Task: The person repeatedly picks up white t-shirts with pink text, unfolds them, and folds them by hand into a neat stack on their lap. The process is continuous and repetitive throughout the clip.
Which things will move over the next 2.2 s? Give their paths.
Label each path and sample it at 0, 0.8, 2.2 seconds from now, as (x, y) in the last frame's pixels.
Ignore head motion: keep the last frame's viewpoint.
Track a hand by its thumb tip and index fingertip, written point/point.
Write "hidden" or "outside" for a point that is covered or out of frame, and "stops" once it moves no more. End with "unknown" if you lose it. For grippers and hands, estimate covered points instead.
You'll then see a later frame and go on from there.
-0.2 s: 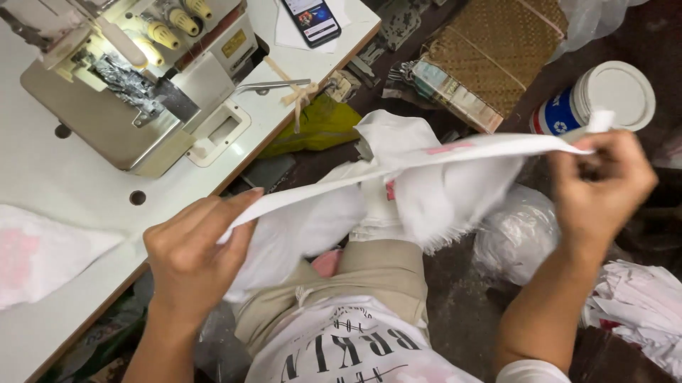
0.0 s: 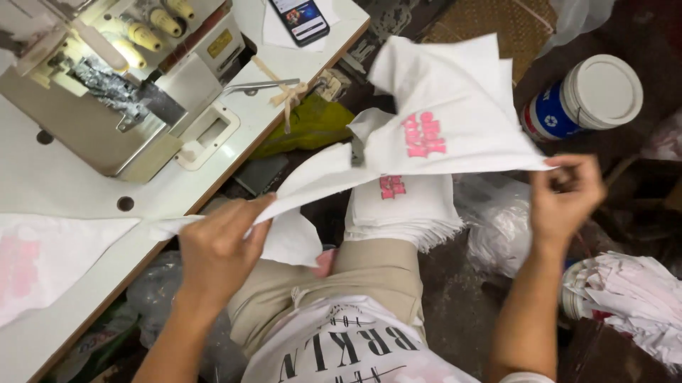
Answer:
white t-shirt with pink text: (448, 115) (402, 167) (400, 172)
white t-shirt with pink text: (286, 218) (262, 235) (289, 238)
white t-shirt with pink text: (43, 259) (43, 259) (158, 245)
small black thread snips: (561, 179) (376, 225) (473, 218)
left hand: (262, 207)/(272, 198) (327, 278)/(333, 272) (320, 259)/(319, 262)
right hand: (539, 161)/(546, 164) (372, 228)/(365, 226) (456, 213)/(460, 207)

